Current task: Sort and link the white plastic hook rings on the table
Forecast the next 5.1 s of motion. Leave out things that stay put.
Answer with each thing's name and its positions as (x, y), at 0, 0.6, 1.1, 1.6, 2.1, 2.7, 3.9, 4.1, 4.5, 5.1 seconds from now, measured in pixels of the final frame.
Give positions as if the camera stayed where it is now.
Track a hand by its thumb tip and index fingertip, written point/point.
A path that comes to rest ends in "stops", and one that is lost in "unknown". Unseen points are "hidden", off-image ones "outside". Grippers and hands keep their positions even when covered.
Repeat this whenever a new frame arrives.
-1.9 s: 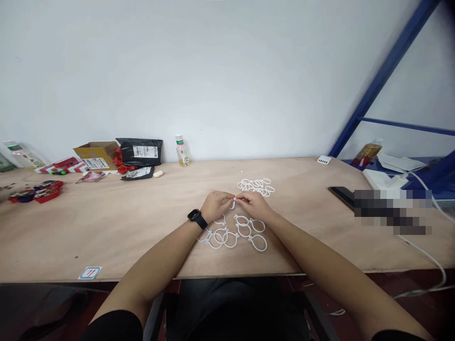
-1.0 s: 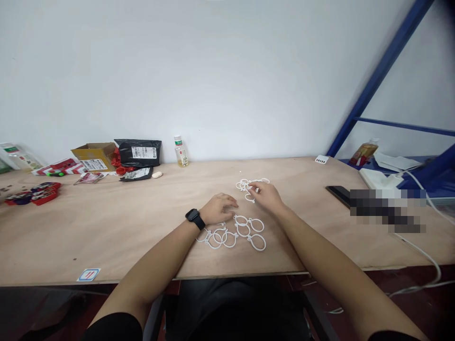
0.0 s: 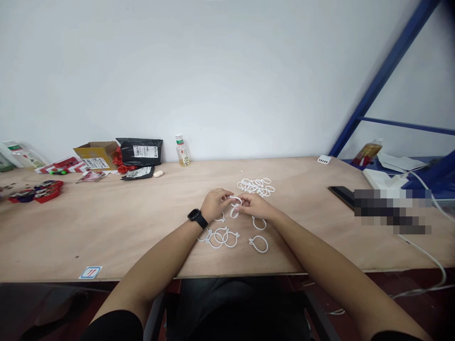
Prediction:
white plastic hook ring: (236, 202) (234, 198) (234, 197) (236, 202) (234, 202) (250, 197) hidden hidden hidden hidden
white plastic hook ring: (235, 212) (237, 209) (240, 214) (240, 214) (240, 214) (240, 214) (239, 203) (237, 202) (237, 205) (252, 199)
right hand: (235, 208)/(235, 205) (239, 207)/(239, 211) (241, 205)/(236, 204) (237, 197)/(234, 198) (238, 198)/(236, 198) (252, 189)/(249, 188) (239, 198)/(236, 198) (239, 199)/(236, 201) (239, 200)/(238, 203) (252, 197)/(255, 199)

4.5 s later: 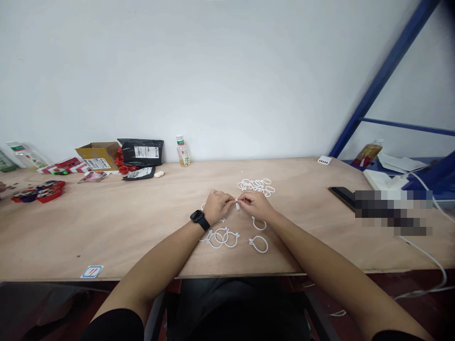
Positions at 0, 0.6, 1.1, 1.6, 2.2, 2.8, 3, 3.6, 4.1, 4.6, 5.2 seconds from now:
white plastic hook ring: (237, 206) (252, 200) hidden hidden hidden hidden hidden hidden hidden hidden hidden
white plastic hook ring: (259, 224) (259, 224) (253, 214) (237, 203) (237, 204) (251, 196) hidden hidden hidden hidden hidden
white plastic hook ring: (220, 218) (220, 218) (220, 218) (220, 218) (220, 218) (220, 218) (225, 217) (231, 202) (235, 205) (242, 195) hidden
white plastic hook ring: hidden hidden hidden hidden hidden hidden hidden hidden hidden (209, 210) (223, 204)
white plastic hook ring: hidden hidden hidden hidden hidden hidden hidden hidden hidden (202, 216) (215, 211)
left hand: (237, 201)/(235, 203) (235, 200)/(235, 200) (237, 201)/(237, 201) (235, 199)/(235, 202) (234, 201)/(233, 204) (224, 214)/(228, 212) (223, 211)/(225, 211) (232, 198)/(233, 199) (235, 199)/(234, 201) (224, 197)/(225, 197) (225, 208)/(218, 207)
right hand: (239, 200)/(238, 203) (252, 197)/(255, 199) (248, 208)/(250, 211) (238, 199)/(235, 200) (238, 199)/(234, 202) (254, 186)/(251, 183) (250, 190)/(247, 186) (238, 198)/(236, 199) (236, 198)/(232, 198) (245, 190)/(239, 190) (240, 199)/(235, 197)

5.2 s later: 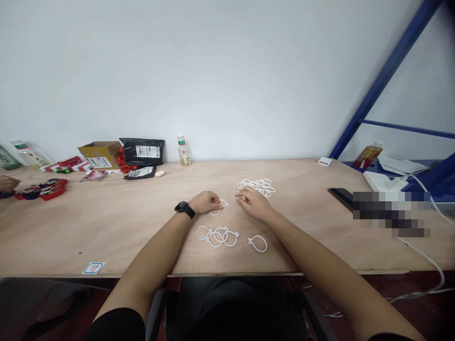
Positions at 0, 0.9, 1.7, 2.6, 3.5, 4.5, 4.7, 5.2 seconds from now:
white plastic hook ring: (223, 204) (231, 204) (235, 196) hidden hidden hidden hidden hidden
white plastic hook ring: (215, 210) (227, 216) (227, 216) (229, 207) (235, 204) (238, 197) stops
white plastic hook ring: (259, 243) (259, 243) (259, 243) (259, 243) (259, 243) (253, 231) (240, 214) (235, 210)
white plastic hook ring: (230, 239) (230, 239) (230, 239) (230, 239) (230, 239) hidden hidden (218, 216)
white plastic hook ring: (221, 234) (221, 234) (221, 234) (221, 234) (221, 234) hidden hidden (211, 217)
white plastic hook ring: (215, 240) (215, 240) (215, 240) (215, 240) (215, 240) (209, 228) (208, 226) (207, 225)
left hand: (224, 207)/(218, 207) (233, 200)/(234, 200) (232, 196)/(232, 197) (230, 202)/(230, 202) (234, 200)/(234, 203) (251, 240)/(253, 231) (241, 219)/(241, 216) (225, 199)/(228, 200)
right hand: (239, 199)/(235, 197) (236, 200)/(233, 200) (241, 193)/(238, 194) (235, 203)/(231, 202) (236, 199)/(235, 201) (247, 191)/(247, 190) (244, 194)/(242, 194) (235, 213)/(231, 211)

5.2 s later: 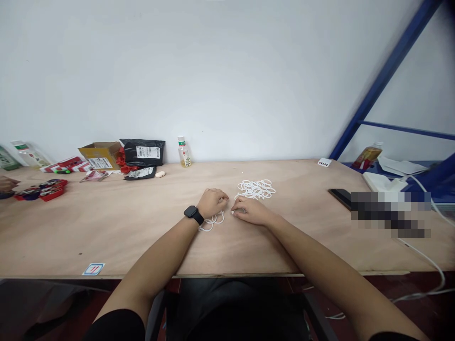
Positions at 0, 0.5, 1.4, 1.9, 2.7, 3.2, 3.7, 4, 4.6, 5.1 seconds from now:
white plastic hook ring: (235, 211) (236, 203) (240, 201) (248, 200) hidden hidden hidden hidden hidden hidden
white plastic hook ring: (218, 217) (218, 217) (218, 217) (221, 213) (232, 210) (232, 205) (247, 201) hidden hidden hidden
white plastic hook ring: (211, 218) (211, 218) (211, 217) (211, 217) hidden hidden (212, 213) (224, 203) (237, 205) (236, 202)
left hand: (226, 199)/(229, 201) (233, 201)/(235, 200) (233, 197)/(232, 199) (222, 210)/(222, 211) (237, 205)/(234, 207) (233, 200)/(234, 201) (213, 208)/(212, 208) (221, 200)/(222, 200) (234, 202)/(236, 200) (234, 199)/(236, 200)
right hand: (235, 214)/(231, 212) (236, 200)/(233, 200) (238, 196)/(237, 198) (244, 195)/(242, 194) (235, 203)/(235, 206) (235, 200)/(235, 201) (250, 190)/(248, 189) (237, 200)/(235, 195) (237, 200)/(233, 201) (236, 198)/(233, 199)

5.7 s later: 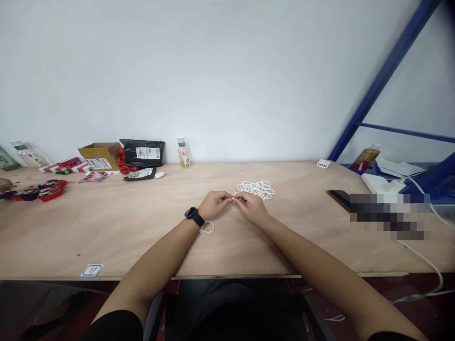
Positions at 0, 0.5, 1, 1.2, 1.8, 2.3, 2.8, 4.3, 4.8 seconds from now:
white plastic hook ring: (235, 201) (246, 206) (246, 206) hidden hidden hidden hidden hidden hidden
white plastic hook ring: (208, 226) (208, 226) (210, 225) (224, 217) (230, 211) (234, 206) (233, 203) hidden hidden
white plastic hook ring: (195, 225) (195, 225) (198, 223) (211, 213) (221, 210) (220, 211) (220, 211) (231, 202) (228, 202)
left hand: (233, 199)/(234, 199) (215, 189)/(215, 192) (213, 185)/(214, 190) (218, 190)/(218, 193) (224, 207)/(227, 207) (231, 204)/(229, 207) (229, 201)/(230, 203) (232, 200)/(232, 200) (231, 198)/(231, 198)
right hand: (236, 199)/(233, 198) (219, 220)/(212, 213) (211, 230)/(203, 222) (221, 222)/(215, 216) (232, 213)/(228, 215) (233, 202)/(232, 204) stops

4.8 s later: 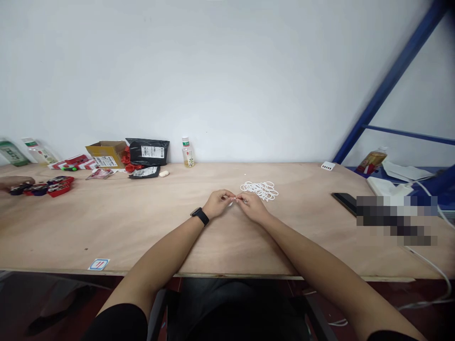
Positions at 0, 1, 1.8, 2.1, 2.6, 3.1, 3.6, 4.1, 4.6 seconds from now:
pile of white plastic rings: (259, 190) (241, 198) (233, 216) (236, 221) stops
white plastic hook ring: hidden hidden hidden hidden (236, 206) (238, 202) (240, 204) (245, 198) (255, 192)
left hand: (235, 198)/(235, 199) (244, 215)/(236, 191) (238, 208)/(236, 198) (238, 202)/(238, 199) (232, 205)/(237, 204) (237, 203)/(237, 203) stops
right hand: (236, 199)/(233, 202) (242, 193)/(240, 188) (232, 210)/(226, 203) (232, 211)/(227, 206) (239, 209)/(238, 212) (240, 201)/(237, 202) (241, 204)/(239, 204) (250, 196)/(248, 197) (260, 189)/(257, 183)

